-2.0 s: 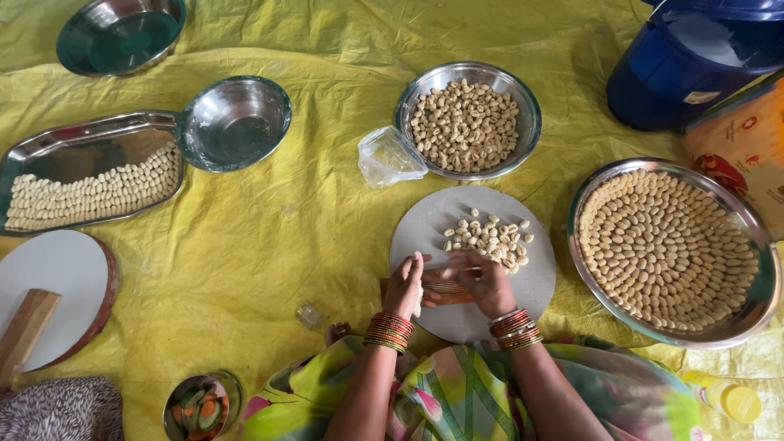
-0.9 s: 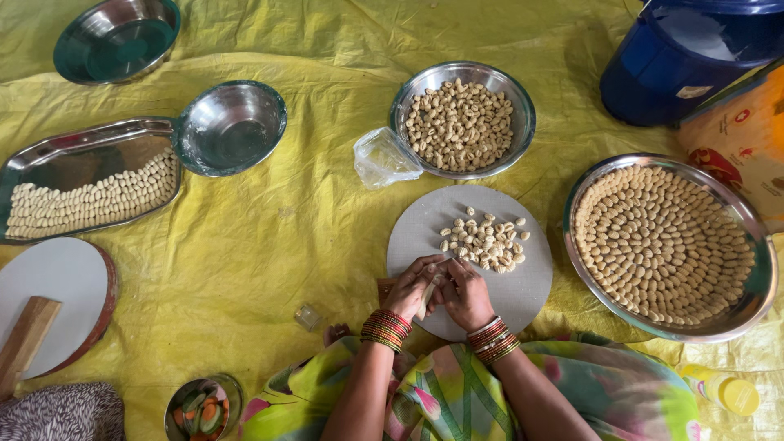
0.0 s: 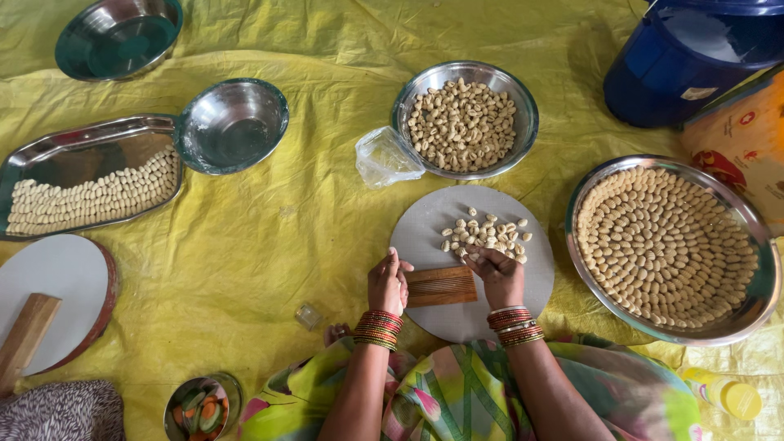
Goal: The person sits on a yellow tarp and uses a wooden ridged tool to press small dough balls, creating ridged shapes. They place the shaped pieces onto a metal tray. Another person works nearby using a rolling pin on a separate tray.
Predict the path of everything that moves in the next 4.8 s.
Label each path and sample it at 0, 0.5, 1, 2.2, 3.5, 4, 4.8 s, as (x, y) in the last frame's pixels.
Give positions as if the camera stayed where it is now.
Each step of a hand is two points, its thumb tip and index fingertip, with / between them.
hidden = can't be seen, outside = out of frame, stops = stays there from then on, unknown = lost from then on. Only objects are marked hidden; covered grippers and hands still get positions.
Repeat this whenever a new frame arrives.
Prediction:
small dough piece: (473, 256) (470, 257) (473, 253) (495, 246) (436, 289) (444, 286) (461, 284)
left hand: (391, 250)/(407, 270) (410, 254)/(400, 257) (395, 277)/(383, 259) (403, 268)/(393, 276) (406, 272)/(398, 278) (407, 272)/(399, 277) (399, 279)/(390, 282)
right hand: (480, 257)/(474, 251) (473, 258)/(471, 252) (473, 253)/(472, 254) (496, 245)/(491, 245) (439, 290)/(441, 285) (450, 286)/(452, 283) (471, 280)/(466, 279)

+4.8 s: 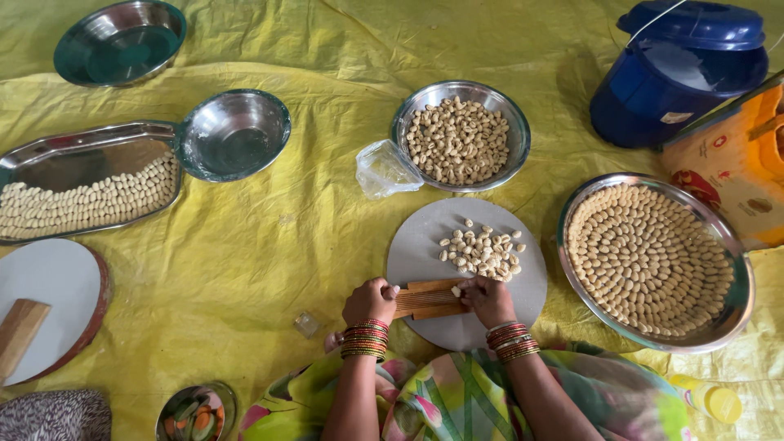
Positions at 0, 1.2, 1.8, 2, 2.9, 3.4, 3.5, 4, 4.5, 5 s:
ridged wooden board: (429, 299) (442, 302) (444, 300) (444, 304) stops
left hand: (396, 286)/(387, 289) (421, 289)/(412, 275) (432, 294)/(420, 288) (431, 306)/(418, 296) (422, 300)/(418, 296) (424, 288)/(420, 284) stops
right hand: (465, 288)/(460, 287) (518, 229)/(513, 214) (510, 228)/(511, 221) (530, 196)/(524, 186) (510, 260)/(514, 252) (508, 220)/(510, 219) (503, 240)/(506, 234) (500, 249)/(502, 243) (510, 233)/(507, 230) (502, 227)/(502, 218)

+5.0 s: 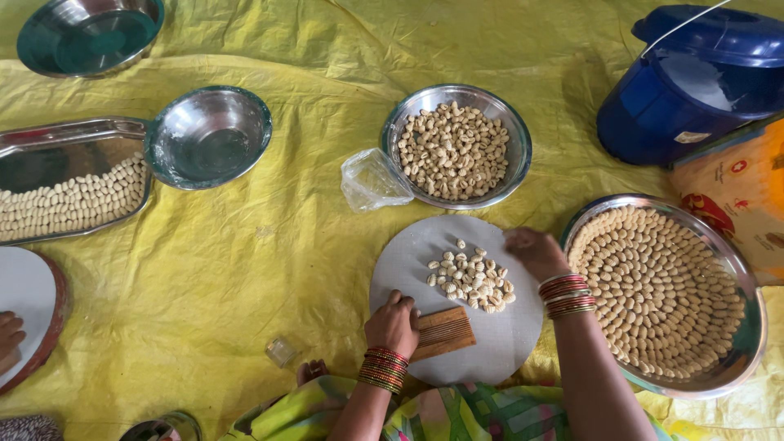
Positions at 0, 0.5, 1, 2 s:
right hand: (503, 246)/(503, 235) (499, 278)/(507, 269) (507, 264)/(511, 262) (509, 287)/(512, 278)

